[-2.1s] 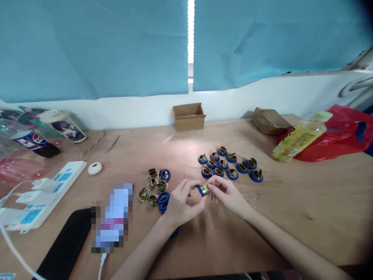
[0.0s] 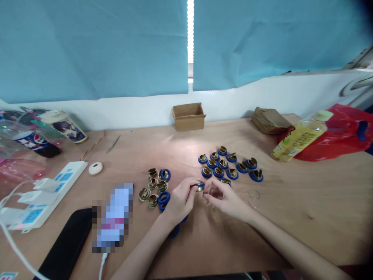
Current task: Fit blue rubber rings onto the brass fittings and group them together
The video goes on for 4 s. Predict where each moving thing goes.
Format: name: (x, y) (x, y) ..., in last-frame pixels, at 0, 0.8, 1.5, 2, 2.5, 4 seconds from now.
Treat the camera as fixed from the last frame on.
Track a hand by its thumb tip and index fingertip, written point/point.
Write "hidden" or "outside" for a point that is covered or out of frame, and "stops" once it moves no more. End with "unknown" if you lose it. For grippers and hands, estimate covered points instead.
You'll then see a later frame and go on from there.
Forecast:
brass fitting with blue ring: (200, 187) (202, 188) (201, 187) (204, 188) (209, 194) (226, 195)
left hand: (195, 188)/(201, 186) (202, 196)/(204, 182) (200, 196)/(201, 184) (203, 196)/(205, 183) (204, 199)/(203, 190) (200, 196)/(202, 191)
right hand: (203, 194)/(205, 194) (206, 184)/(206, 188) (207, 183)/(205, 186) (209, 184)/(210, 190) (211, 190)/(216, 196) (228, 190)/(234, 193)

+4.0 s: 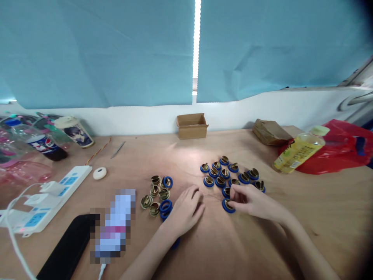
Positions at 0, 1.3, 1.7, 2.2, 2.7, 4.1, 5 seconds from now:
right hand: (230, 200)/(237, 203) (246, 178)/(243, 176) (242, 177)/(239, 177) (235, 170)/(236, 161) (233, 170)/(232, 162) (215, 164)/(203, 163) (218, 162)/(204, 158)

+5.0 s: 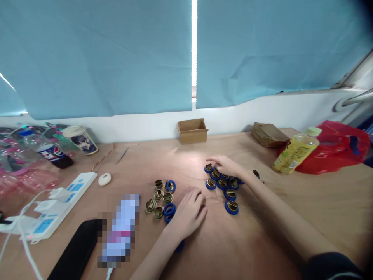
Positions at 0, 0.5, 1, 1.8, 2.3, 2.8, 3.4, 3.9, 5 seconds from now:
brass fitting with blue ring: (232, 207) (232, 207) (232, 207) (232, 207) (232, 207) (232, 207) (232, 207) (231, 206) (218, 216)
brass fitting with blue ring: hidden (259, 187) (259, 187) (260, 188) (249, 191) (245, 189) stops
brass fitting with blue ring: (255, 175) (255, 175) (247, 171) (242, 170) stops
right hand: (219, 165)/(206, 162) (257, 167)/(253, 166) (250, 169)/(246, 170) (258, 178)/(263, 182) (249, 189)/(250, 188) (245, 186)/(250, 184) (244, 211)/(239, 203) (235, 219)/(231, 210) (220, 214)/(221, 215)

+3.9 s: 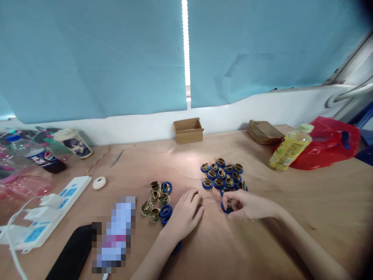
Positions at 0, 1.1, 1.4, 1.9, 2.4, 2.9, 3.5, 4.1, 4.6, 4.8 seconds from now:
brass fitting with blue ring: (227, 205) (214, 215) (207, 209) stops
right hand: (231, 219)/(227, 209) (217, 214)/(217, 214) (212, 202)/(211, 205) (244, 172)/(246, 175) (238, 188)/(241, 184) (238, 188)/(242, 184) (238, 187)/(242, 184) (239, 187)/(243, 185) (242, 187)/(246, 186) (244, 186)/(248, 185)

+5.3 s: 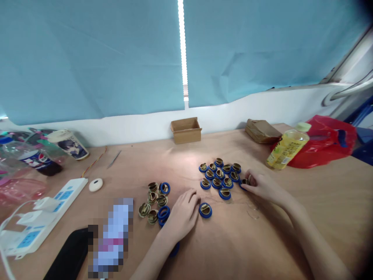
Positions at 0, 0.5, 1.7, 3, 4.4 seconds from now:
left hand: (198, 205)/(202, 200) (198, 205)/(202, 200) (198, 205)/(202, 200) (201, 209)/(205, 205) (206, 217)/(207, 206)
right hand: (242, 184)/(246, 182) (242, 184)/(245, 181) (241, 181)/(244, 177) (209, 206)/(211, 211) (209, 207)/(209, 211)

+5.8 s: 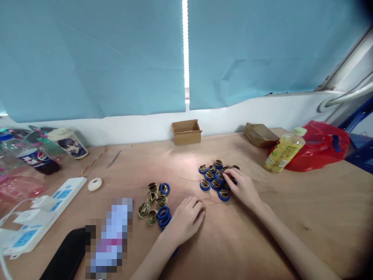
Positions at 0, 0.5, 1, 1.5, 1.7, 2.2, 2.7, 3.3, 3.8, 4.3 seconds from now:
bare brass fitting: (152, 218) (152, 218) (152, 218) (152, 218) (152, 218) (152, 218) (152, 218) (151, 218) (152, 209) (192, 187)
blue rubber ring: hidden hidden hidden hidden hidden hidden (179, 233) (180, 232) (191, 218) (203, 186)
left hand: (202, 212)/(205, 212) (202, 212)/(205, 212) (202, 212)/(205, 212) (202, 211)/(205, 212) (202, 211)/(205, 212) (201, 208)/(203, 210) (158, 207)/(161, 202) (153, 219)/(151, 212) (160, 210)/(154, 204) (200, 191)/(196, 184)
right hand: (225, 175)/(223, 176) (225, 175)/(223, 177) (226, 175)/(223, 178) (231, 174)/(228, 176) (241, 170)/(239, 173) (256, 201)/(253, 203) (236, 213)/(232, 215) (187, 239)/(178, 236) (198, 224)/(194, 225) (205, 192)/(205, 179)

